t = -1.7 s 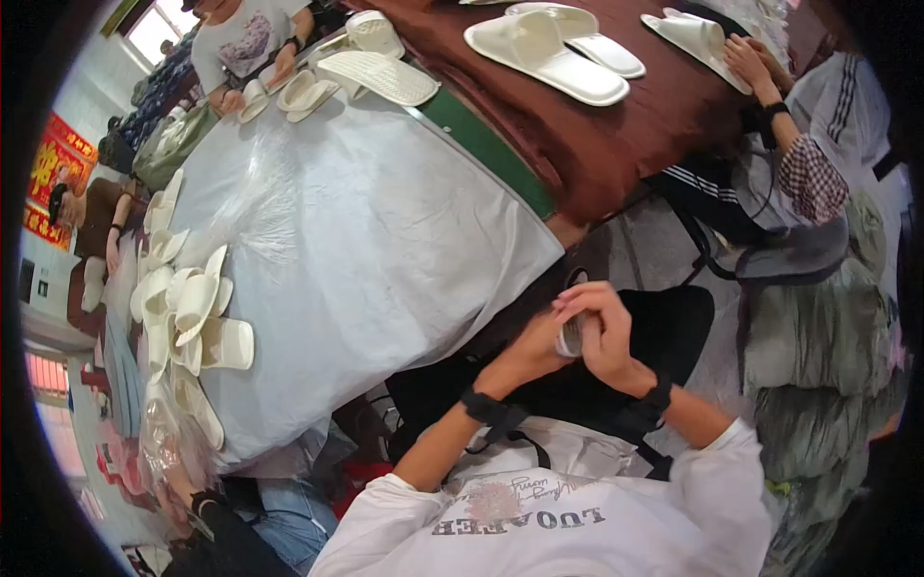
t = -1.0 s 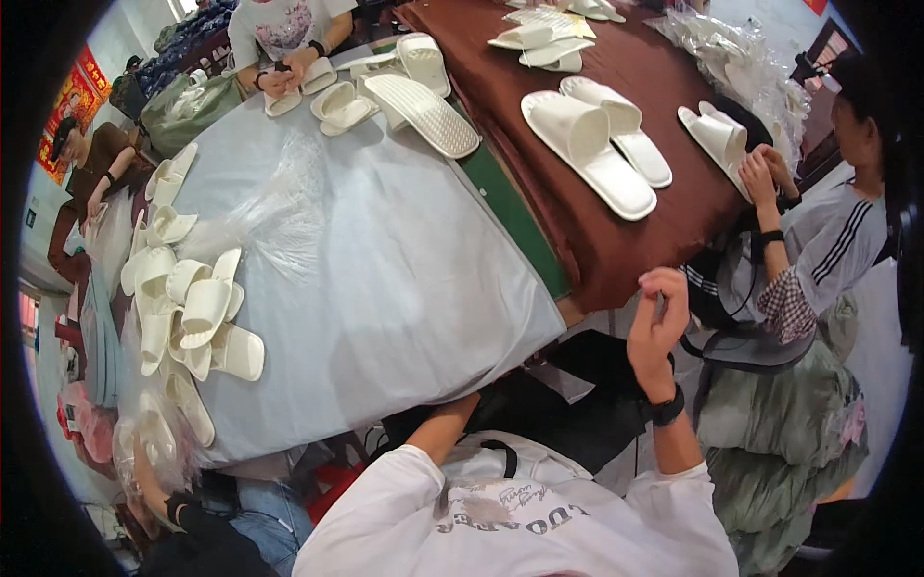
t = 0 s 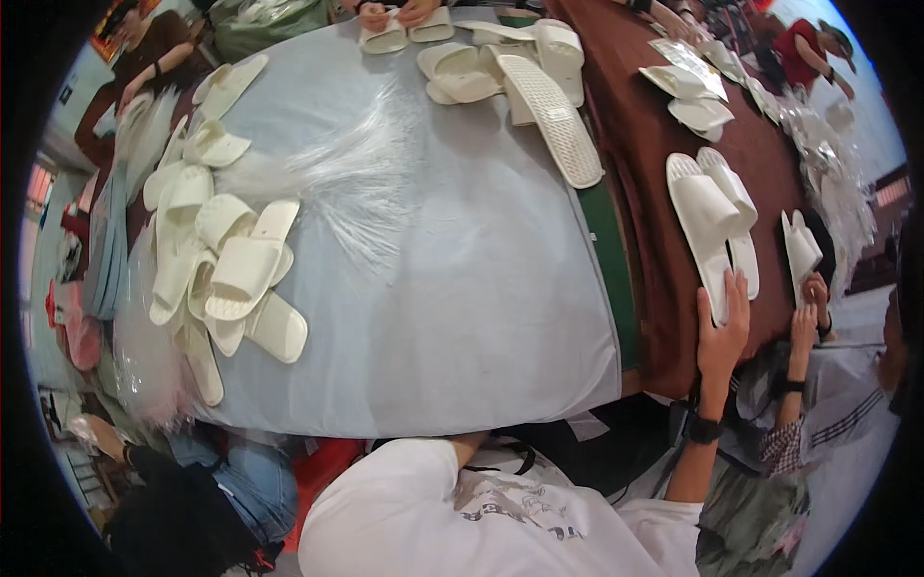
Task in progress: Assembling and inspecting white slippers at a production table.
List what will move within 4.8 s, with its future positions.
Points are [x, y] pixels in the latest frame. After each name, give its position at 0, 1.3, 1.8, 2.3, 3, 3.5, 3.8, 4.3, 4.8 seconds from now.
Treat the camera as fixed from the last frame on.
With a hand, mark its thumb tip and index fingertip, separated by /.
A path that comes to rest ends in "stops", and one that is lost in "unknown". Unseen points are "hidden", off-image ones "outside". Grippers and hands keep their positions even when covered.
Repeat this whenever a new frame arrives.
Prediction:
white slide slipper: [702, 231] [501, 294] [461, 293] [448, 282] stops
white slide slipper: [735, 219] [610, 241] [543, 267] [498, 221] stops
thin clear plastic tie: hidden hidden [474, 235] [493, 219] [462, 185] [515, 224] [530, 244] [547, 207] [499, 259]
left hand: [573, 402]/[571, 381] [511, 273]/[525, 232] [496, 236]/[487, 233] [491, 237]/[484, 234] [494, 224]/[487, 218] [462, 232]/[487, 226] [446, 185]/[472, 189] [461, 212]/[483, 211] [467, 254]/[493, 247]
right hand: [705, 293]/[730, 272] [615, 287]/[630, 255] [568, 331]/[582, 284] [501, 194]/[512, 192] [469, 179]/[478, 172] [563, 280]/[557, 243] [626, 332]/[617, 302] [749, 337]/[746, 303] [504, 276]/[509, 261]

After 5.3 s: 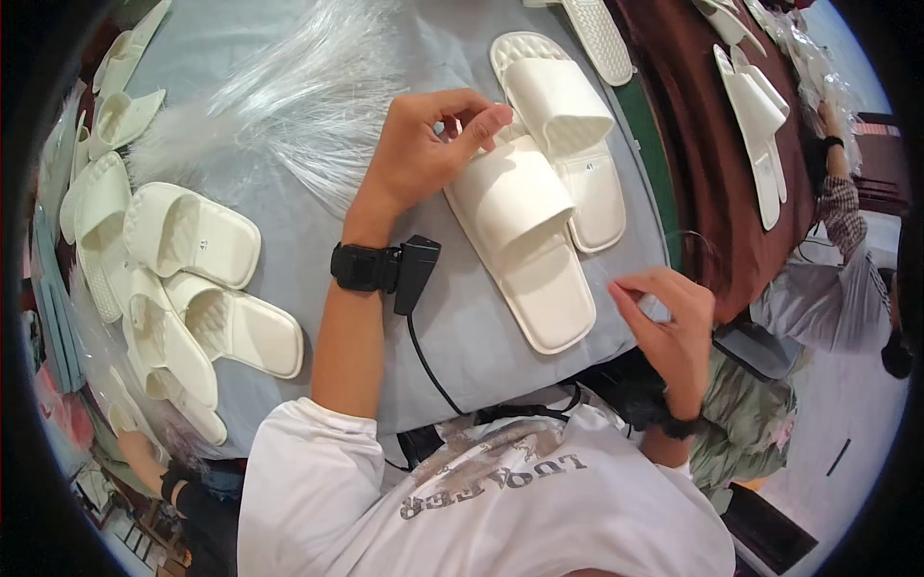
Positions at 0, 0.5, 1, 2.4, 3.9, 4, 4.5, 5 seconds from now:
white slide slipper: [563, 140] [563, 140] [563, 140] [563, 140] [569, 188] [568, 187] [537, 202] [537, 202]
thin clear plastic tie: [563, 216] [521, 201] [533, 143] [515, 109] [523, 164] [522, 159] [540, 144] [493, 104]
left hand: [499, 118]/[501, 124] [499, 135]/[498, 126] [435, 93]/[460, 83] [486, 142]/[464, 138] [505, 167]/[515, 150] [505, 156]/[508, 145] [506, 115]/[502, 109] [496, 110]/[492, 93]
right hand: [619, 292]/[624, 281] [526, 239]/[539, 229] [592, 217]/[603, 204] [547, 87]/[544, 84] [547, 195]/[541, 177] [555, 190]/[550, 172] [574, 198]/[583, 185] [501, 119]/[495, 110]

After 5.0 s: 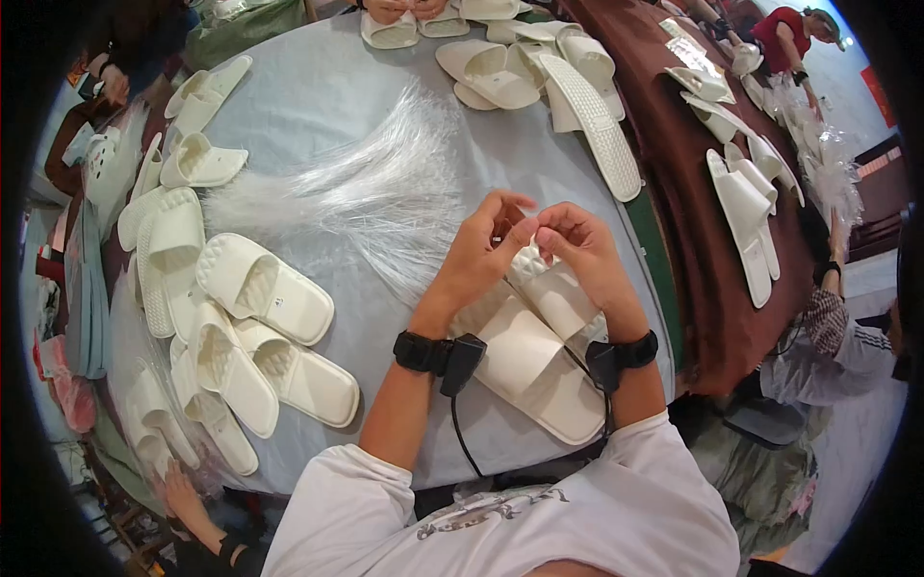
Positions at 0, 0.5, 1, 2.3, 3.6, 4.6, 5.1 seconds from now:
left hand: [535, 228]/[532, 213] [508, 222]/[504, 217] [530, 232]/[531, 222] [533, 236]/[535, 224] [528, 232]/[528, 221] [525, 238]/[522, 225] [529, 244]/[528, 232]
right hand: [538, 234]/[534, 226] [547, 230]/[543, 228] [548, 228]/[541, 229] [550, 231]/[546, 232] [550, 230]/[543, 226] [546, 236]/[561, 215] [543, 239]/[565, 217]

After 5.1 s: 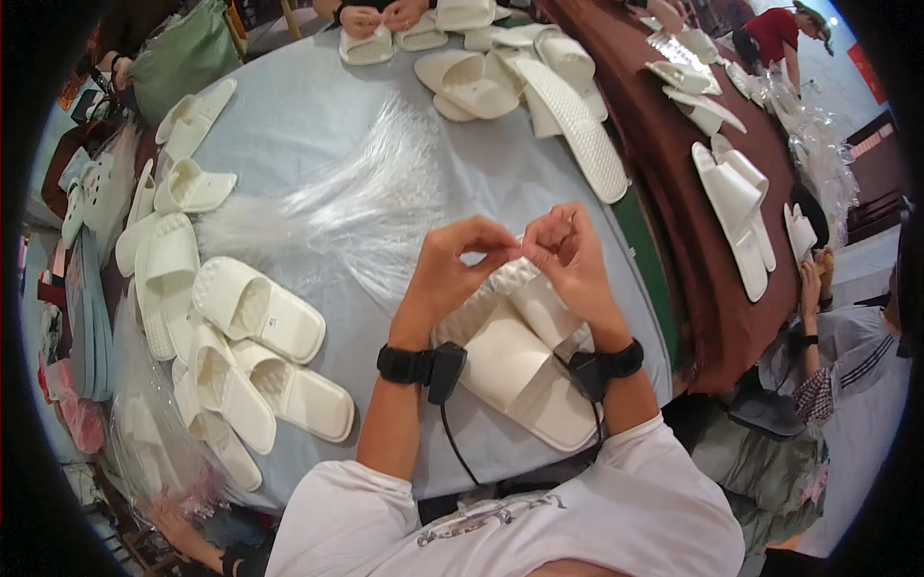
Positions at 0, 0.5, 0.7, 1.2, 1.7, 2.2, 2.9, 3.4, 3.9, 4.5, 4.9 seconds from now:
white slide slipper: [517, 374] [517, 374] [517, 374] [518, 366] [454, 311] [230, 344] [212, 396] stops
white slide slipper: [547, 313] [547, 313] [547, 313] [561, 301] [522, 137] [221, 281] [201, 304] stops
white slide slipper: [731, 215] [731, 215] [731, 215] [731, 215] [731, 215] [731, 215] [721, 210] [677, 247] [521, 320] [509, 335] [491, 358]
white slide slipper: [751, 193] [751, 193] [751, 193] [751, 193] [751, 193] [751, 193] [746, 196] [734, 213] [574, 267] [557, 270] [552, 283]
thin clear plastic tie: hidden hidden hidden hidden hidden hidden hidden hidden hidden [445, 205] [487, 228]
left hand: [511, 255]/[509, 243] [507, 265]/[503, 256] [510, 263]/[504, 253] [515, 264]/[504, 250] [422, 180]/[464, 183] [500, 199]/[530, 218] [451, 202]/[481, 214] [473, 217]/[494, 231] [444, 223]/[445, 209] [437, 213]/[431, 202] [478, 242]/[478, 225]
right hand: [524, 249]/[545, 226] [526, 254]/[545, 244] [529, 250]/[545, 241] [552, 348]/[580, 292] [560, 261]/[542, 221] [191, 334]/[175, 323] [756, 194]/[777, 197] [722, 227]/[729, 216] [564, 298]/[577, 291] [552, 321]/[559, 292] [495, 233]/[494, 217]

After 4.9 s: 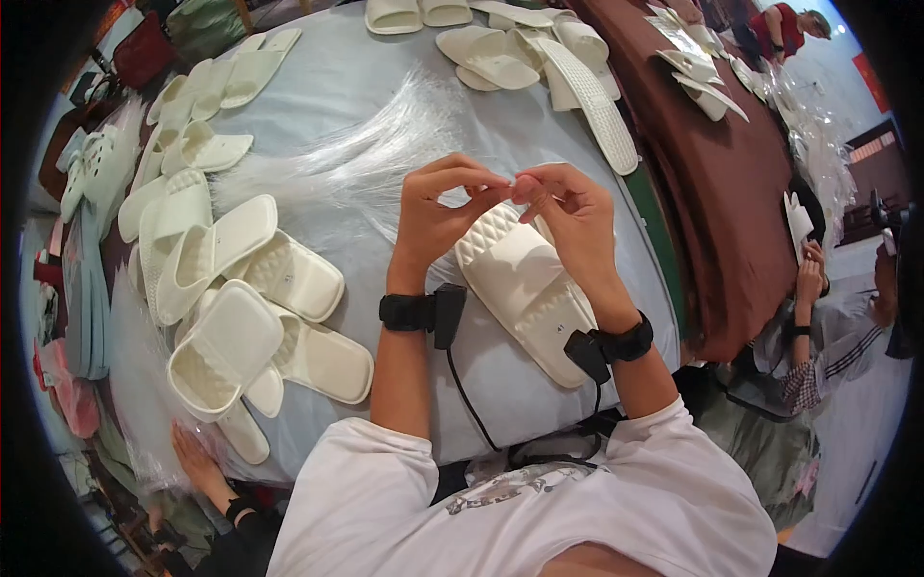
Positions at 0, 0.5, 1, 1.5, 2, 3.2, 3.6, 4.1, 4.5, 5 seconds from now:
thin clear plastic tie: [513, 183] [682, 192] [670, 176] [617, 239] [555, 265] [546, 278] [516, 272] [520, 253] [523, 221] [575, 244]
left hand: [502, 198]/[505, 180] [443, 184]/[457, 155] [540, 247]/[574, 186] [530, 220]/[544, 239] [552, 252]/[558, 259] [481, 206]/[484, 208] [479, 211]/[484, 212] [512, 216]/[497, 207] [483, 164]/[478, 157] [568, 244]/[567, 242]
right hand: [522, 187]/[519, 173] [789, 171]/[772, 165] [751, 184]/[735, 179] [717, 215]/[697, 201] [547, 290]/[556, 289] [601, 330]/[610, 338] [534, 300]/[535, 297] [528, 305]/[531, 300] [583, 286]/[575, 284] [570, 260]/[569, 255]

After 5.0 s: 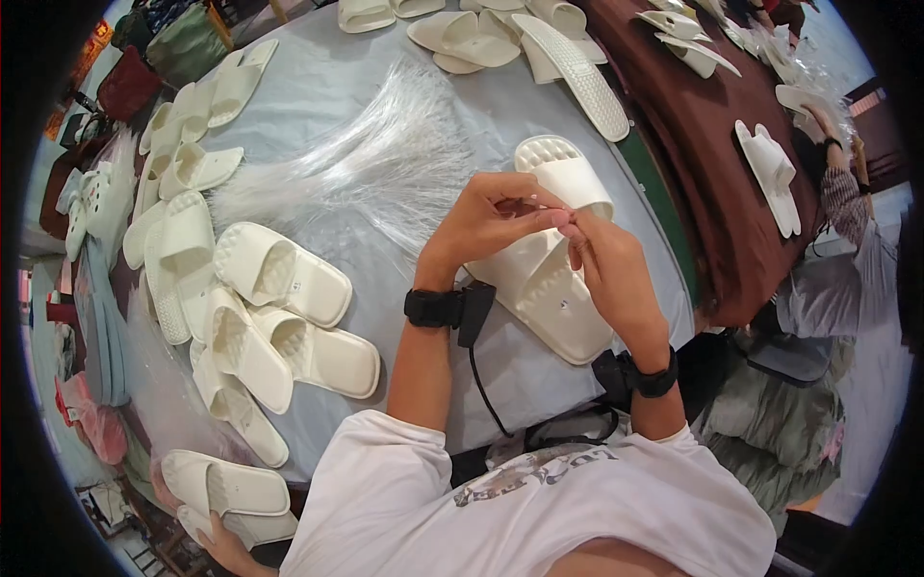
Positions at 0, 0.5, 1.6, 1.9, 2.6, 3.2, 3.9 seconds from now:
white slide slipper: [575, 202] [575, 202] [587, 232] [568, 224] stops
thin clear plastic tie: [570, 215] [559, 201] [553, 205] [563, 192] [511, 162] [514, 158] [519, 156]
left hand: [562, 216]/[562, 214] [529, 182]/[531, 179] [539, 195]/[540, 196] [526, 156]/[529, 160] [497, 149]/[491, 151] [497, 148]/[507, 153] [504, 148]/[508, 142]
right hand: [567, 232]/[567, 228] [590, 236]/[595, 239] [587, 242]/[582, 229] [616, 237]/[617, 240] [527, 163]/[521, 164] [529, 162]/[525, 166] [535, 167]/[533, 167]

